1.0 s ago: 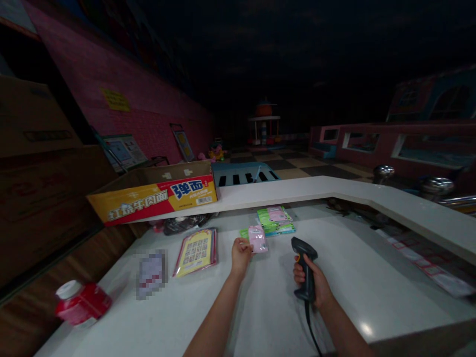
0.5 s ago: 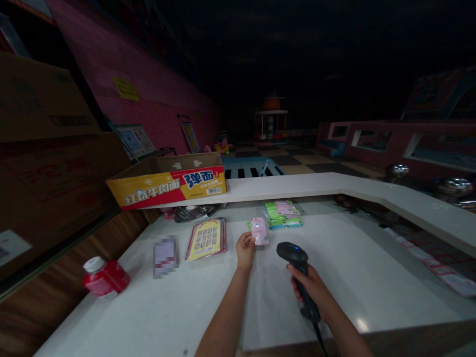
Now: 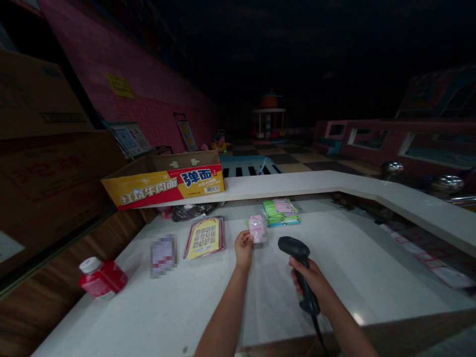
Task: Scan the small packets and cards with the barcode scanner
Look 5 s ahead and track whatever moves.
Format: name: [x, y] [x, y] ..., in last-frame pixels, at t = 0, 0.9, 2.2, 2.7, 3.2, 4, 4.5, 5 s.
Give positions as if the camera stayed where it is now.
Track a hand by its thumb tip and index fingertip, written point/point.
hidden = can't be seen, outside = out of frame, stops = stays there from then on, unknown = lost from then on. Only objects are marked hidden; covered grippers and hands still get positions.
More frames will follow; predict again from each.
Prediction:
black barcode scanner: [300, 268] [307, 254] [306, 252] [307, 255] [300, 270] [305, 254] [308, 252] [308, 251]
pink packet: [257, 229] hidden [232, 227] [232, 227] [232, 227] [232, 227] [232, 227] hidden
green packet: [248, 223] [248, 223] [260, 223] [266, 230] [261, 228] [260, 229] [253, 229] [234, 225]
right hand: [288, 257]/[292, 265] [304, 245]/[299, 249] [303, 243]/[298, 248] [302, 245]/[298, 250] [289, 261]/[292, 268] [299, 243]/[296, 250] [306, 243]/[300, 247] [305, 242]/[300, 246]

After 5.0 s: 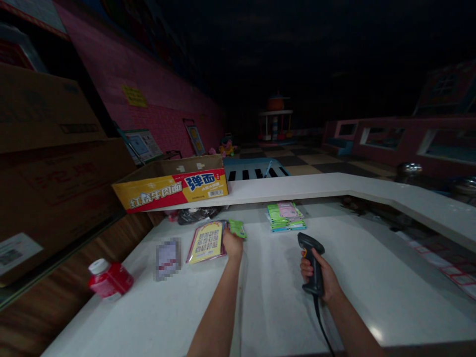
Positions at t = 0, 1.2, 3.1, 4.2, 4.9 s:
black barcode scanner: [314, 259] [317, 257] [318, 259] [305, 281] [316, 264]
pink packet: [287, 210] [287, 210] hidden [262, 232] [260, 234]
left hand: [238, 232]/[235, 231] [275, 221]/[277, 215] unknown
right hand: [310, 250]/[305, 254] [316, 249]/[310, 252] [315, 249]/[310, 252] [292, 273]/[298, 282] [312, 252]/[307, 256]

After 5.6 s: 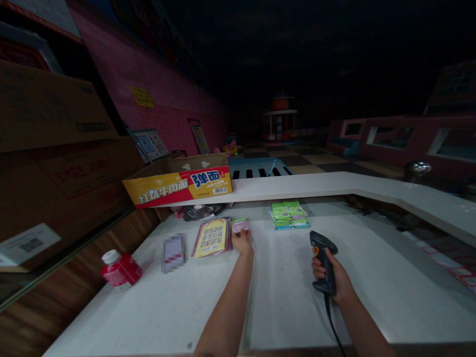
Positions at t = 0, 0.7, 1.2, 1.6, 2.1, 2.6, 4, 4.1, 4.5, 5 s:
black barcode scanner: [325, 258] [326, 257] [326, 257] [325, 256] [324, 254] [325, 256] [314, 267] [315, 265] [326, 257] [325, 258]
green packet: [281, 210] [281, 210] [281, 210] [281, 210] [280, 207] [278, 216] [271, 228] [271, 229] [266, 228] [244, 223]
left hand: [242, 225]/[242, 228] [242, 239]/[245, 229] [256, 229]/[256, 223] [278, 213]/[269, 208] [280, 216]/[271, 212] [280, 220]/[273, 226] [270, 234]/[270, 233] [271, 235]/[271, 234] [270, 234]/[265, 234] [243, 224]/[244, 226]
right hand: [323, 249]/[316, 251] [323, 250]/[317, 251] [323, 248]/[316, 250] [323, 247]/[315, 249] [323, 246]/[315, 249] [322, 246]/[315, 249] [302, 258]/[305, 266] [304, 254]/[305, 260] [323, 250]/[316, 253] [323, 249]/[317, 252]

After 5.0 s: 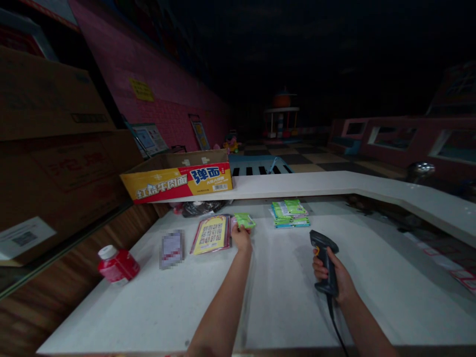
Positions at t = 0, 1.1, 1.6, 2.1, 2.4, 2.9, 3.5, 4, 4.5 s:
black barcode scanner: [326, 258] [326, 256] [326, 257] [325, 255] [325, 255] [325, 255] [325, 255] [322, 260] [316, 272]
green packet: [294, 207] [294, 207] [294, 207] [294, 207] [293, 205] [293, 205] [282, 211] [271, 226] [271, 225]
left hand: [243, 222]/[244, 224] [250, 231]/[248, 221] [279, 216]/[281, 211] [295, 215]/[296, 205] [294, 216]/[294, 212] [293, 211]/[293, 211] [279, 214]/[273, 213] [272, 231]/[265, 232] [270, 232]/[267, 232]
right hand: [324, 249]/[317, 252] [324, 249]/[318, 252] [324, 247]/[317, 250] [322, 244]/[316, 248] [323, 244]/[316, 248] [322, 243]/[315, 247] [323, 244]/[316, 248] [317, 248]/[311, 254] [303, 263]/[305, 271]

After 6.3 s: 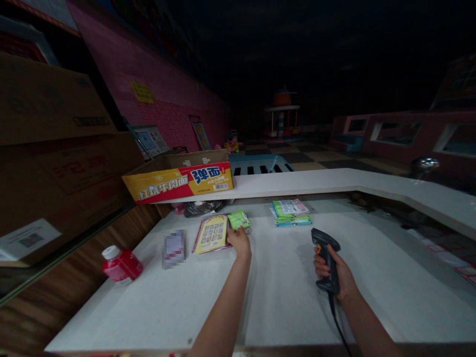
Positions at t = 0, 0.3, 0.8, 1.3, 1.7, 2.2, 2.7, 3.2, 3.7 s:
black barcode scanner: [328, 256] [327, 255] [328, 255] [326, 253] [325, 252] [325, 253] [326, 256] [305, 273] [307, 269]
white packet: [288, 207] [288, 207] [288, 207] [288, 207] [288, 202] [286, 203] [274, 229] stops
left hand: [241, 227]/[237, 223] [254, 233]/[254, 221] [257, 229]/[256, 220] [290, 206]/[279, 204] [290, 208]/[278, 204] [282, 204]/[279, 207] [265, 226]/[260, 229] stops
right hand: [324, 246]/[319, 250] [324, 246]/[319, 250] [325, 246]/[319, 249] [323, 242]/[317, 248] [322, 241]/[316, 246] [322, 241]/[316, 246] [321, 246]/[315, 251] [292, 266]/[299, 272] [292, 262]/[300, 270]

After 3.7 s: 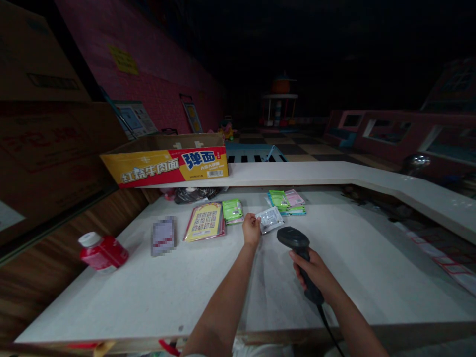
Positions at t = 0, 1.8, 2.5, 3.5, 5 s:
black barcode scanner: [301, 259] [321, 244] [321, 244] [321, 241] [308, 254]
white packet: [269, 219] [231, 209] stops
green packet: [277, 198] [277, 198] [277, 198] [279, 197] [269, 216]
left hand: [260, 218]/[257, 219] [237, 216]/[233, 210] [252, 217]/[249, 207] [277, 198]/[271, 202] [265, 220]/[260, 223]
right hand: [287, 252]/[295, 260] [320, 237]/[314, 239] [320, 236]/[314, 238] [320, 232]/[313, 236] [299, 242]/[298, 249]

